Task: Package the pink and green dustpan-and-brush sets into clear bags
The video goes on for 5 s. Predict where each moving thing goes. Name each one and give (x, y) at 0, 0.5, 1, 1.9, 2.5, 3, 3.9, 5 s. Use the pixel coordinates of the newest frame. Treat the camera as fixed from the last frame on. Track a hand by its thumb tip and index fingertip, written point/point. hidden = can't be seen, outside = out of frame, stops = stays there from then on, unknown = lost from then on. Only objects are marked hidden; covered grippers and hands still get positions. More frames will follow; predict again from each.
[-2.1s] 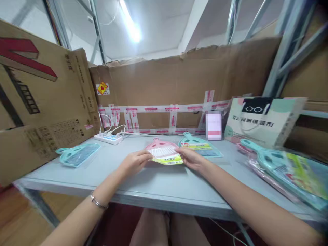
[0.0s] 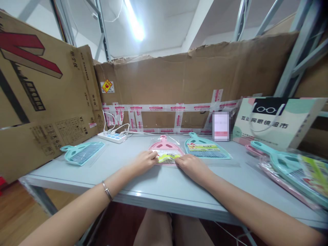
pink dustpan: (165, 150) (165, 150) (166, 152) (165, 140) (168, 160) (168, 148) (161, 144) (174, 143)
pink brush with white bristles: (165, 148) (165, 147) (165, 148) (165, 138) (168, 155) (168, 144) (159, 140) (168, 145)
yellow-green label card: (167, 159) (166, 154) (164, 153) (166, 157) (167, 160) (167, 151) (159, 142) (180, 151)
clear plastic bag: (165, 147) (166, 148) (166, 152) (165, 139) (169, 161) (169, 151) (163, 148) (110, 135)
left hand: (154, 162)/(155, 161) (153, 159)/(156, 153) (140, 161)/(146, 162) (140, 135)/(139, 137) (147, 165)/(145, 166) (148, 162)/(143, 167) (153, 135)/(152, 137) (96, 135)/(93, 135)
right hand: (181, 164)/(179, 167) (181, 159)/(179, 161) unknown

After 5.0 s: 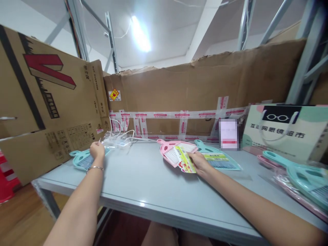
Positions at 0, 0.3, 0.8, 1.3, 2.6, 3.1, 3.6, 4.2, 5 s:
pink dustpan: (179, 150) (174, 137) (178, 131) (162, 139) (144, 149) stops
pink brush with white bristles: (173, 152) (173, 136) (177, 129) (166, 135) (167, 154) stops
yellow-green label card: (186, 159) (174, 156) (182, 164) (182, 164) (182, 164) (185, 162) (214, 166) stops
green dustpan: (218, 159) (218, 159) (218, 159) (218, 159) (208, 157) (219, 149) (210, 138) (181, 133) (187, 136)
green brush: (215, 157) (215, 157) hidden hidden (206, 154) (217, 146) (209, 134) (180, 130) (185, 132)
yellow-green label card: (215, 157) (215, 157) (215, 157) (215, 157) (204, 155) (220, 148) (211, 139) (185, 133) (199, 138)
clear plastic bag: (220, 161) (220, 161) (220, 161) (220, 161) (210, 161) (223, 155) (213, 145) (182, 135) (158, 126)
left hand: (103, 141)/(101, 141) (132, 133)/(128, 128) (158, 125)/(157, 119) (154, 132)/(156, 122) (132, 158)/(142, 149) (195, 185)/(185, 166) (188, 137)/(188, 141) (165, 127)/(165, 132) (152, 130)/(151, 129)
right hand: (183, 152)/(185, 149) (177, 141)/(183, 137) (186, 134)/(188, 128) (176, 138)/(175, 133) (202, 144)/(199, 138) (230, 142)/(233, 146) (224, 134)/(222, 138) (189, 137)/(192, 138) (198, 143)/(198, 136)

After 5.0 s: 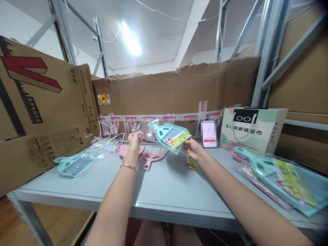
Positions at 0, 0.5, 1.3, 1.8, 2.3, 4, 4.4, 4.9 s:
green dustpan: (172, 137) (173, 141) (174, 144) (156, 133) (133, 149) (140, 150) stops
green brush: (169, 135) (171, 138) (176, 139) (186, 131) (151, 153) (165, 156) stops
yellow-green label card: (178, 139) (180, 142) (201, 163) stops
clear plastic bag: (145, 129) (104, 142) (102, 147) stops
green dustpan: (287, 178) (287, 178) (287, 178) (287, 178) (287, 178) hidden (179, 139) (178, 144)
green brush: (277, 172) (277, 172) (277, 172) (277, 172) (277, 172) hidden (176, 138) (175, 144)
yellow-green label card: (293, 181) (293, 181) (293, 181) (293, 181) (293, 181) hidden (180, 138) (183, 148)
clear plastic bag: (292, 181) (292, 181) (292, 181) (292, 181) (292, 181) hidden (180, 139) (179, 145)
left hand: (141, 133)/(140, 132) (97, 144)/(79, 140) (167, 137)/(163, 132) (149, 129)/(143, 124) (126, 153)/(127, 151) (142, 147)/(144, 145) (169, 134)/(168, 134) (165, 137)/(164, 138)
right hand: (182, 144)/(182, 138) (183, 146)/(181, 140) (190, 136)/(189, 131) (182, 134)/(180, 131) (153, 158)/(147, 157) unknown

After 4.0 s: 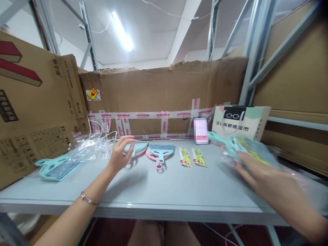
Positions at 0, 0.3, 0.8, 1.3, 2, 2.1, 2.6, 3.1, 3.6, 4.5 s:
green dustpan: hidden (174, 136) (173, 142) (176, 144) (190, 137) (189, 137) (181, 142) (166, 144) (147, 137) (138, 146)
green brush: hidden (170, 135) (169, 142) (172, 145) (187, 134) (186, 134) (177, 139) (167, 138) (174, 131) (157, 153)
yellow-green label card: hidden (175, 134) (178, 145) (184, 148) (199, 135) (198, 135) (188, 137) (196, 144) (211, 158) (211, 158)
clear plastic bag: hidden (176, 136) (174, 142) (172, 141) (103, 125) (98, 134) (91, 145) stops
pink brush with white bristles: hidden (256, 168) (256, 168) (256, 168) (256, 168) (256, 168) (256, 168) (256, 168) (256, 168) (248, 166)
yellow-green label card: hidden (262, 170) (262, 170) (262, 170) (262, 170) (262, 170) (262, 170) (262, 170) (262, 170) (245, 168)
left hand: (136, 145)/(138, 143) (164, 131)/(163, 131) (159, 135)/(159, 136) (165, 142)/(166, 140) (106, 134)/(96, 130) (99, 139)/(85, 135) (162, 142)/(161, 132) (162, 140)/(159, 134) (143, 131)/(139, 126) (132, 142)/(138, 140)

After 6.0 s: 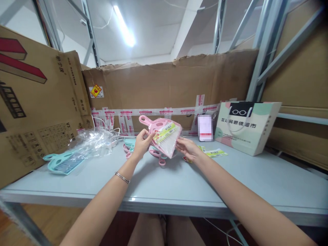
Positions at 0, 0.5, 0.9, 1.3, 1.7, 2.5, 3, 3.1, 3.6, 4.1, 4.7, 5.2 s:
pink dustpan: (165, 135) (185, 138) (209, 126) (175, 135) (163, 143) (147, 144) (150, 148) (150, 146) (159, 159) (157, 159) (161, 158) (163, 158)
pink brush with white bristles: (162, 132) (181, 135) (205, 124) (173, 131) (164, 139) (177, 139) (181, 130) (188, 126) (201, 130) (181, 142) (161, 154) (162, 154)
yellow-green label card: (165, 133) (186, 138) (195, 153) stops
clear plastic bag: (166, 138) (131, 130) (112, 133) (99, 142) stops
left hand: (154, 132)/(148, 139) (120, 128)/(119, 132) (118, 132)/(106, 125) (156, 131)/(156, 124) (155, 133)/(155, 126) (139, 128)/(142, 120) (142, 129)/(147, 120) (140, 127)/(145, 118) (155, 137)/(158, 134) (156, 136)/(157, 136) (158, 134)/(162, 134) (160, 138)/(164, 133)
right hand: (175, 141)/(176, 139) (194, 138)/(196, 136) (217, 129)/(217, 128) (187, 136)/(188, 133) (166, 134)/(166, 130) (175, 131)/(180, 134) (186, 120)/(191, 116) (194, 116)/(194, 117) (196, 118)/(185, 123) unknown

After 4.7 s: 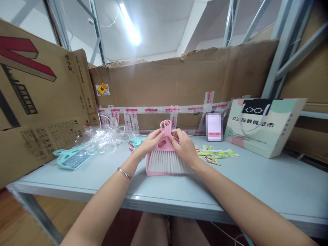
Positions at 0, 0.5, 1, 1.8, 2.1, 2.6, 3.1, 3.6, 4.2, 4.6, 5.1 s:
pink dustpan: (168, 156) (170, 157) (174, 161) (174, 162) (174, 163) (173, 162) (168, 155) (168, 155) (167, 153) (168, 152) (167, 140)
pink brush with white bristles: (168, 152) (169, 152) (173, 154) (173, 155) (173, 156) (172, 155) (168, 150) (168, 150) (166, 147) (167, 146) (165, 136)
yellow-green label card: (208, 153) (208, 153) (208, 153) (208, 153) (208, 153) (208, 153) (208, 153) (208, 151) (171, 156) (169, 152) (166, 140)
left hand: (164, 131)/(168, 132) (166, 136)/(170, 131) (168, 139)/(170, 133) (168, 139)/(170, 136) (168, 140)/(170, 137) (168, 139)/(171, 137) (164, 138)/(163, 145) (165, 137)/(164, 143) (163, 136)/(163, 141) (164, 138)/(165, 140) (163, 141)/(162, 130)

